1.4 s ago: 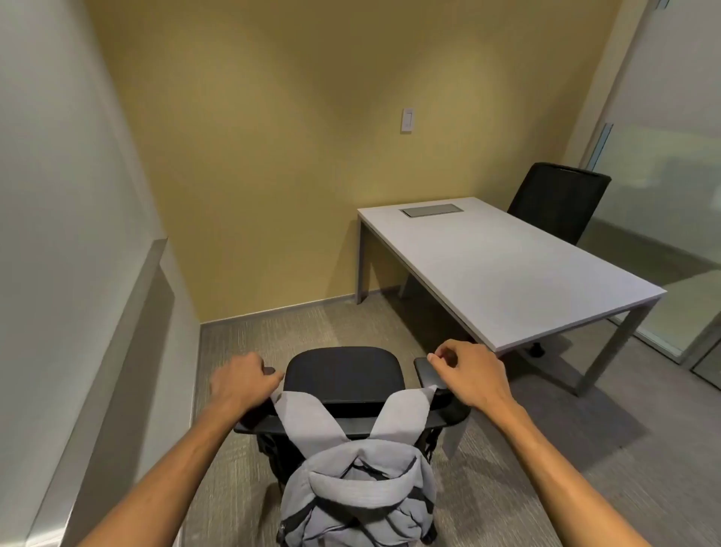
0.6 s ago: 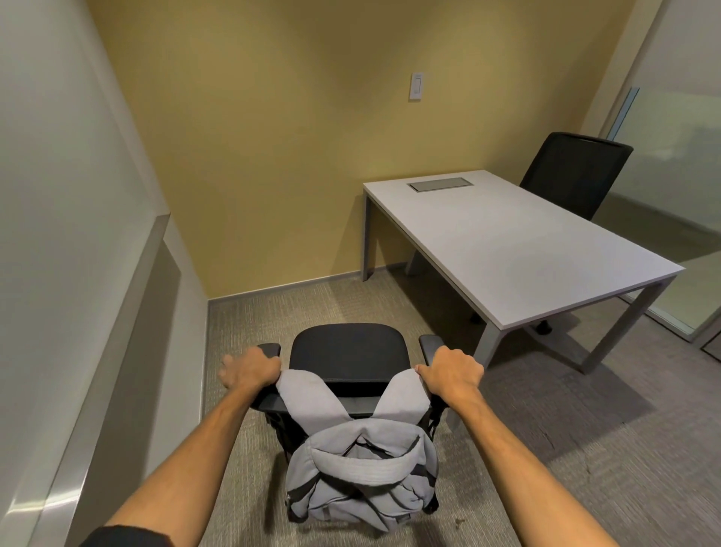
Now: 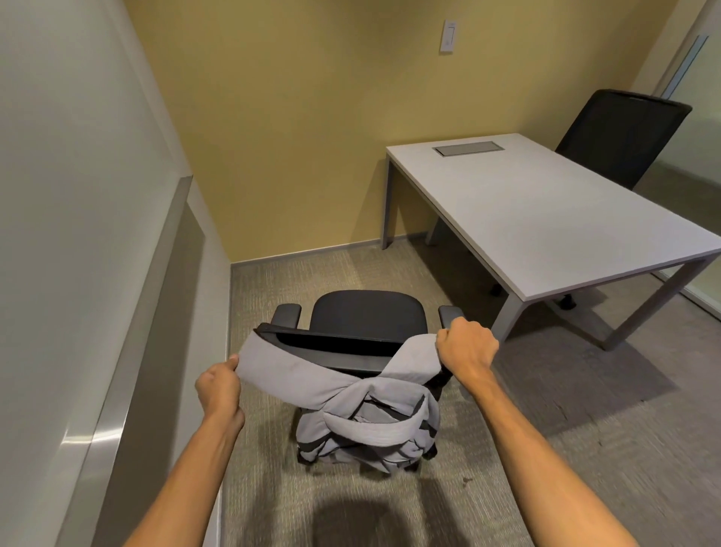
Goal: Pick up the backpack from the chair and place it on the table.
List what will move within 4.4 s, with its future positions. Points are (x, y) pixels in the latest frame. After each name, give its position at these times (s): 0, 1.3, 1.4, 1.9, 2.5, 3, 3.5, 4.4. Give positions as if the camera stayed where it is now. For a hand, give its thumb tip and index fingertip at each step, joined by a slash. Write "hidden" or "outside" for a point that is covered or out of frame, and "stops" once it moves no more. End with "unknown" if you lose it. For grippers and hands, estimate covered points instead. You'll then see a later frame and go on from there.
gray backpack: (366, 415) (539, 380) (562, 374) (599, 335) (586, 242) (466, 156) (372, 121) (367, 87)
left hand: (238, 361)/(241, 366) (503, 438)/(452, 383) (498, 397)/(478, 380) (525, 256)/(537, 262) (526, 90)/(525, 99) (393, 136)/(380, 138) (331, 106)/(331, 113) (339, 80)/(339, 83)
right hand: (448, 326)/(455, 340) (639, 211)/(640, 221) (670, 180)/(672, 189) outside (658, 228)/(652, 196) (533, 130)/(542, 138) (435, 104)/(446, 111) (403, 80)/(410, 90)

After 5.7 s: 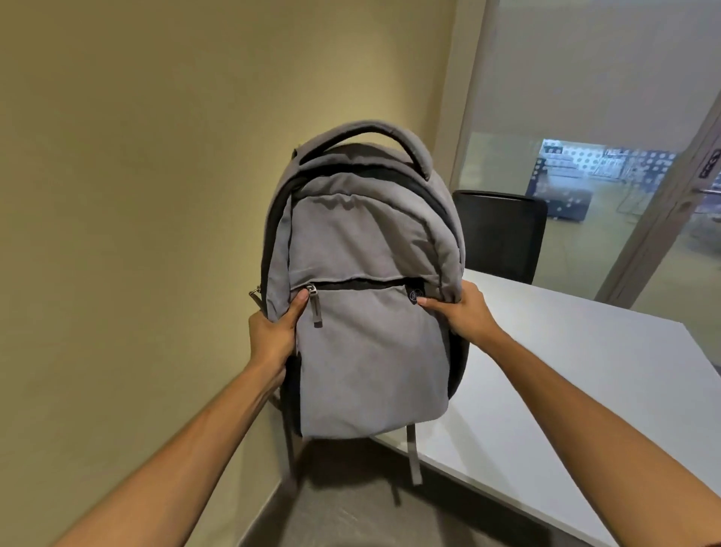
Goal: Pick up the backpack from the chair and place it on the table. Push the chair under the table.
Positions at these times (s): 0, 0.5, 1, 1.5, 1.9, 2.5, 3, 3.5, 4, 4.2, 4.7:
gray backpack: (364, 291) (330, 295) (316, 289) (320, 287) (329, 287) stops
left hand: (305, 291)/(299, 292) (293, 299)/(289, 314) (286, 293)/(280, 314) (289, 305)/(263, 303) (322, 328)/(316, 333) outside outside unknown
right hand: (414, 292)/(428, 281) (362, 276)/(374, 269) (341, 266)/(354, 257) (359, 267)/(366, 258) (409, 292)/(411, 288) outside outside unknown

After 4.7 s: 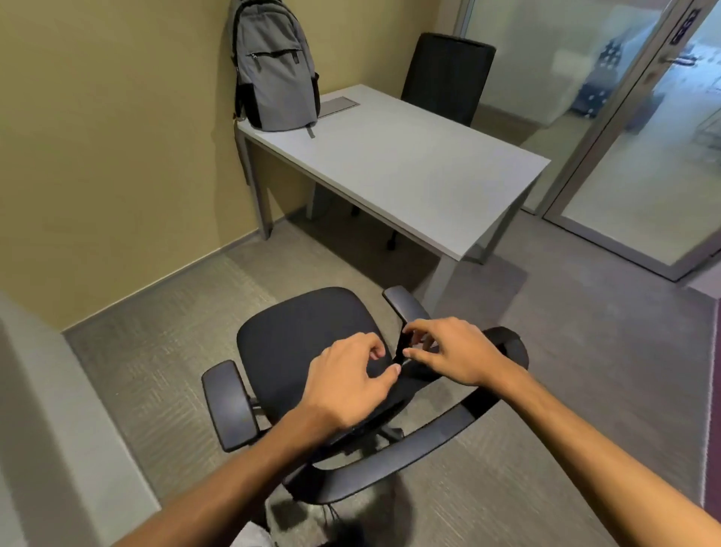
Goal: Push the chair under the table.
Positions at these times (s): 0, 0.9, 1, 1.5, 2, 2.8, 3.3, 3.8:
left hand: (402, 364)/(386, 355) (377, 420)/(393, 352) (364, 402)/(381, 337) (326, 310)/(306, 288) (263, 219)/(255, 222) (259, 147)/(260, 151) (280, 133)/(280, 133) (290, 121)/(291, 121)
right hand: (402, 351)/(402, 333) (389, 368)/(397, 354) (374, 357)/(385, 340) (355, 330)/(364, 289) (291, 253)/(314, 230) (275, 168)/(314, 168) (290, 146)/(324, 155) (294, 131)/(324, 146)

